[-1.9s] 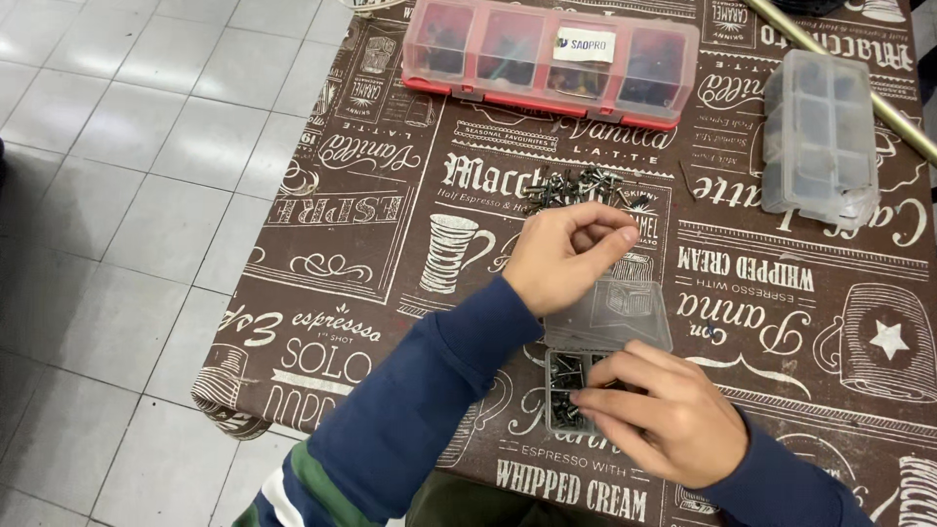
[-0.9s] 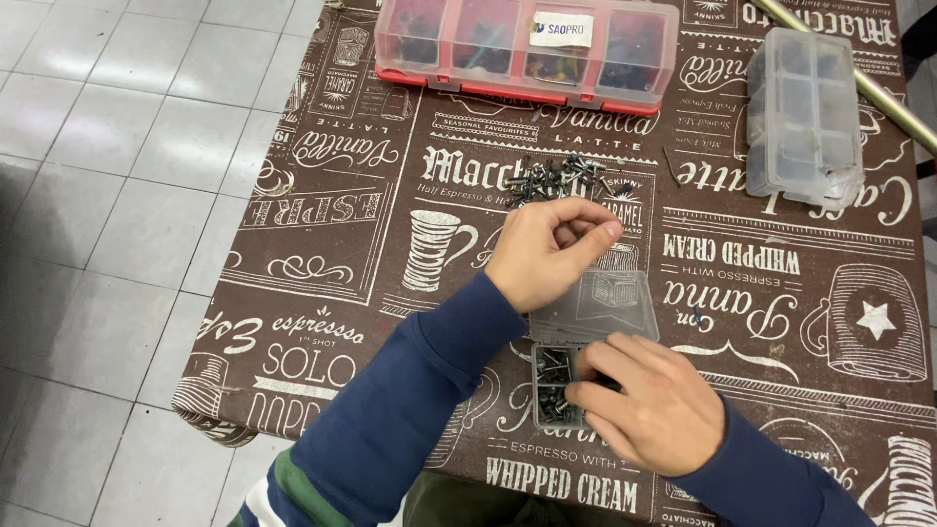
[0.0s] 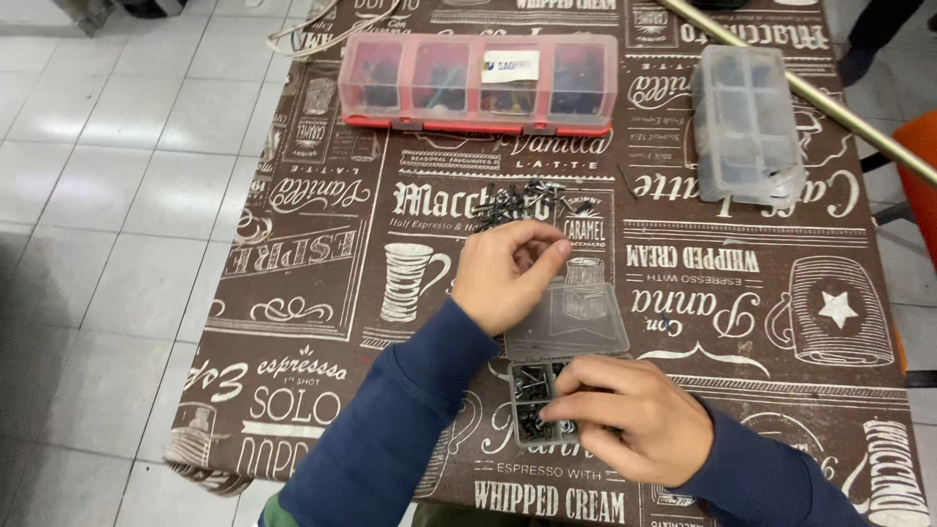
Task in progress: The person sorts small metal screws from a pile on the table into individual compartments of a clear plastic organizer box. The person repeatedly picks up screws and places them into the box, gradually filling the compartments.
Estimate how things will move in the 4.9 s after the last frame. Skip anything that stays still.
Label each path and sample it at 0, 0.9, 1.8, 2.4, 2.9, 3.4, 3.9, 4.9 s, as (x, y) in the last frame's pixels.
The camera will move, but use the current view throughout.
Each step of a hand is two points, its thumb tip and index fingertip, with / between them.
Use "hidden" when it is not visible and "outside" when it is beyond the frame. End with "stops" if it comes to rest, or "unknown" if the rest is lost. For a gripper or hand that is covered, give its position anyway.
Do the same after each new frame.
left hand: (566, 247)/(564, 249) (596, 213)/(592, 214) (634, 292)/(640, 279) (565, 286)/(565, 275) (557, 264)/(554, 264) stops
right hand: (580, 412)/(547, 415) (646, 337)/(609, 333) (654, 306)/(660, 282) (592, 358)/(585, 344) (563, 401)/(548, 402) (562, 416)/(544, 410) (559, 405)/(551, 407) (584, 396)/(570, 406)

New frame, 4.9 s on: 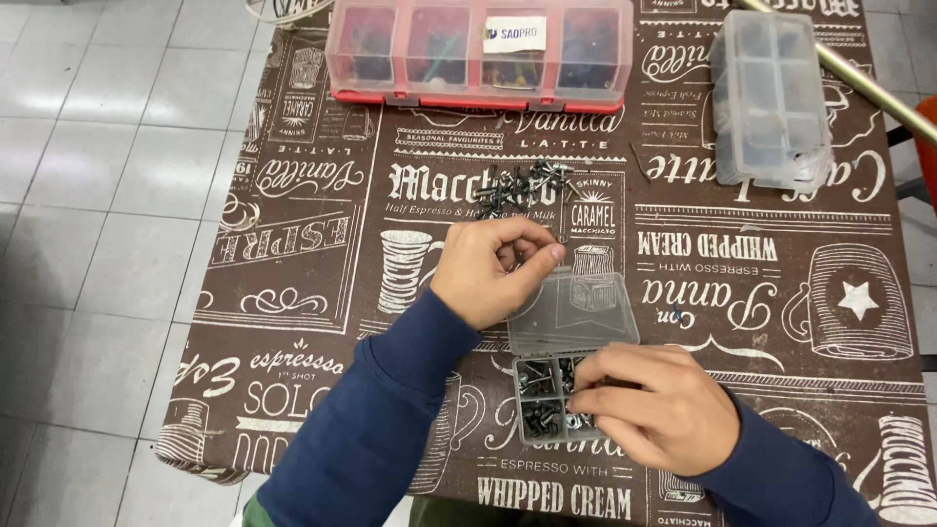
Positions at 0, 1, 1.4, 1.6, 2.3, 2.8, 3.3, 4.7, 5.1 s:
short black screw: hidden hidden hidden hidden hidden (635, 311) (646, 342) hidden hidden
left hand: (561, 252)/(556, 254) (521, 182)/(528, 163) (528, 200)/(534, 192) (558, 194)/(557, 178) (567, 216)/(573, 215) (616, 311)/(610, 286) (610, 304)/(625, 249) (602, 265)/(605, 243) (598, 257)/(601, 242)
right hand: (592, 396)/(577, 406) (610, 358)/(594, 370) (608, 364)/(598, 375) (611, 366)/(600, 377) (616, 359)/(603, 364) (646, 334)/(655, 301) (646, 354)/(639, 330) (550, 415)/(536, 405) (557, 415)/(544, 408)

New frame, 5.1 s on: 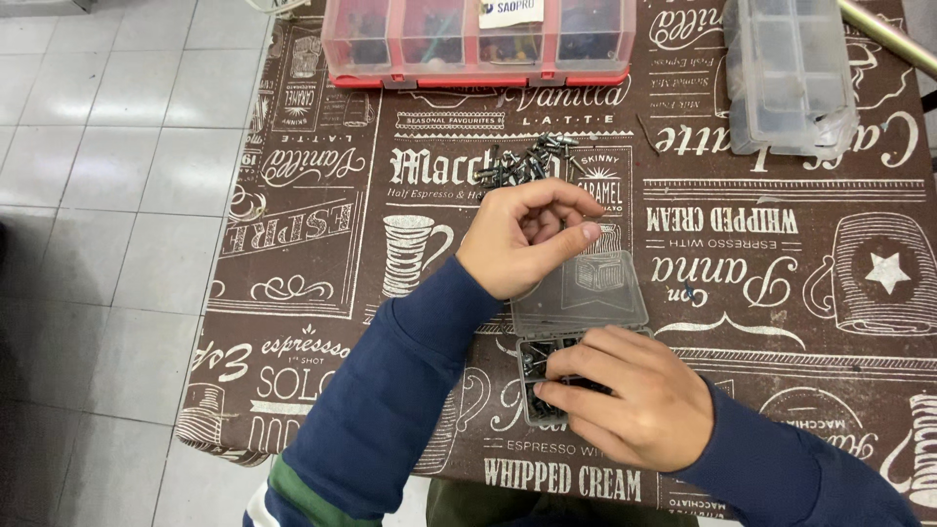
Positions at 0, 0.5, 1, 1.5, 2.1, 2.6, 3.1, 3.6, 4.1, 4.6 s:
left hand: (598, 232)/(601, 217) (524, 212)/(522, 204) (536, 225)/(543, 204) (543, 235)/(550, 224) (606, 294)/(601, 277) (537, 229)/(563, 218) (581, 245)/(580, 240) (611, 306)/(621, 270) (583, 264)/(587, 240) (491, 246)/(479, 228)
right hand: (558, 393)/(544, 387) (582, 345)/(580, 341) (602, 327)/(598, 315) (609, 315)/(601, 310) (617, 299)/(619, 283) (609, 371)/(605, 370) (616, 350)/(605, 337) (631, 307)/(633, 288) (632, 323)/(626, 298) (600, 389)/(591, 377)

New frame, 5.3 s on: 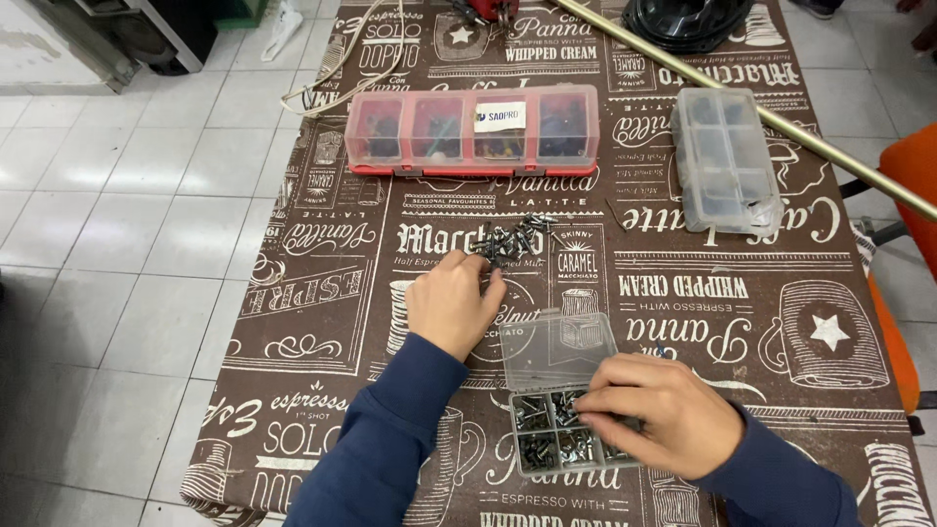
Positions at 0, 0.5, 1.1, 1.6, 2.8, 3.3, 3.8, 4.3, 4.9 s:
dark round washer: hidden (555, 313) (590, 382) hidden hidden hidden hidden hidden hidden
left hand: (497, 271)/(482, 277) (542, 307)/(548, 313) (569, 366)/(570, 367) (533, 330)/(535, 337) (487, 259)/(478, 258) (497, 273)/(501, 279) (574, 343)/(573, 350) (573, 348)/(573, 353) (547, 325)/(545, 328)
right hand: (582, 416)/(578, 410) (593, 372)/(588, 346) (592, 388)/(589, 375) (597, 436)/(583, 436) (587, 412)/(571, 412) (592, 393)/(580, 388) (595, 361)/(594, 321) (602, 360)/(615, 319) (585, 378)/(582, 344)

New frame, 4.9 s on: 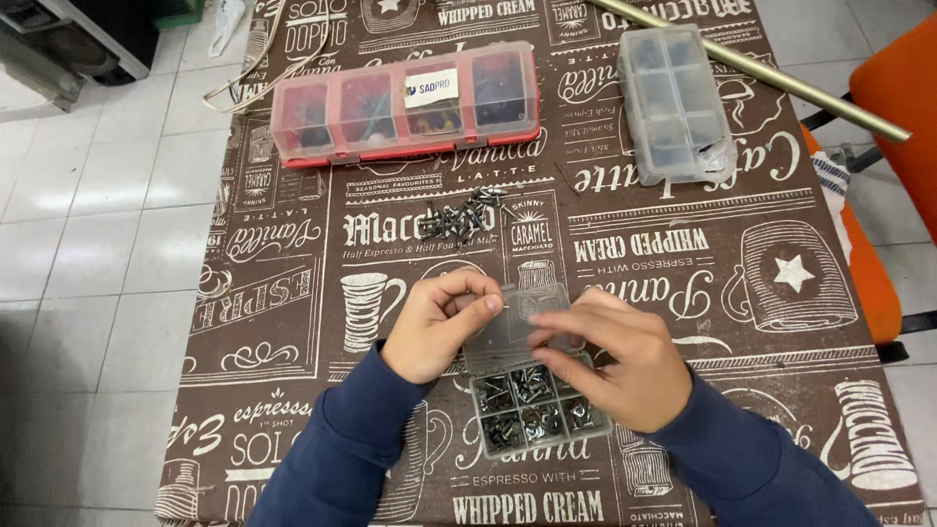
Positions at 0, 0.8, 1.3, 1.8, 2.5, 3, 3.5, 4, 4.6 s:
small silver screw: (505, 307) (495, 300) (505, 325) (517, 355) (520, 360) hidden hidden hidden hidden
left hand: (500, 303)/(499, 306) (491, 297)/(490, 302) (491, 308)/(493, 309) (510, 351)/(517, 352) (495, 332)/(487, 337) (495, 336)/(490, 340) (495, 338)/(473, 346) (516, 371)/(516, 361) (488, 364)/(485, 359)
right hand: (537, 355)/(528, 321) (534, 360)/(516, 341) (505, 393)/(494, 381) (516, 356)/(521, 349) (525, 363)/(519, 353) (507, 380)/(512, 379) (502, 388)/(502, 380) (512, 365)/(522, 357) (513, 372)/(510, 363)

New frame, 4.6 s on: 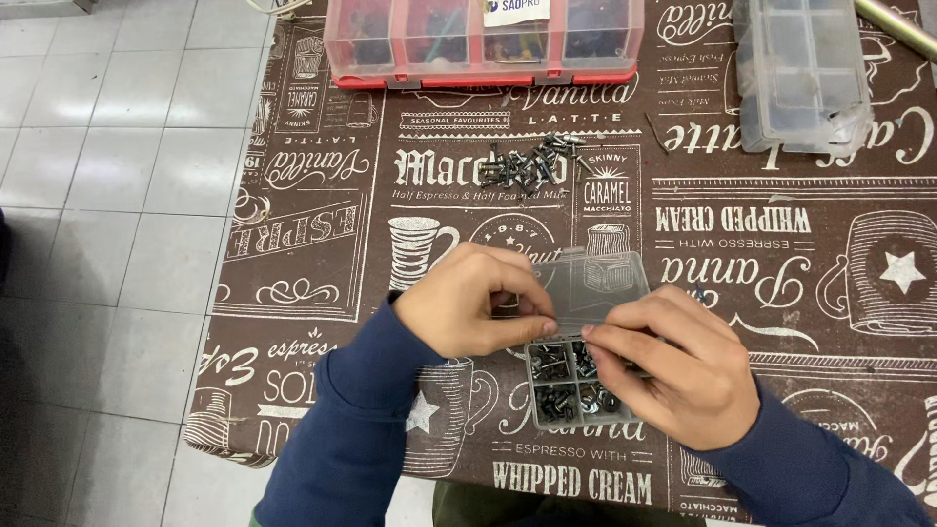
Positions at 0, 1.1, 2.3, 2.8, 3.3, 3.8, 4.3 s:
left hand: (555, 330)/(551, 324) (539, 303)/(535, 302) (540, 308)/(539, 304) (561, 350)/(563, 336) (564, 347)/(573, 340) (559, 340)/(565, 333) (542, 327)/(551, 321)
right hand: (590, 344)/(589, 333) (581, 346)/(575, 340) (579, 351)/(568, 341) (573, 352)/(581, 338) (578, 346)/(579, 337) (583, 344)/(589, 338) (603, 354)/(595, 343)

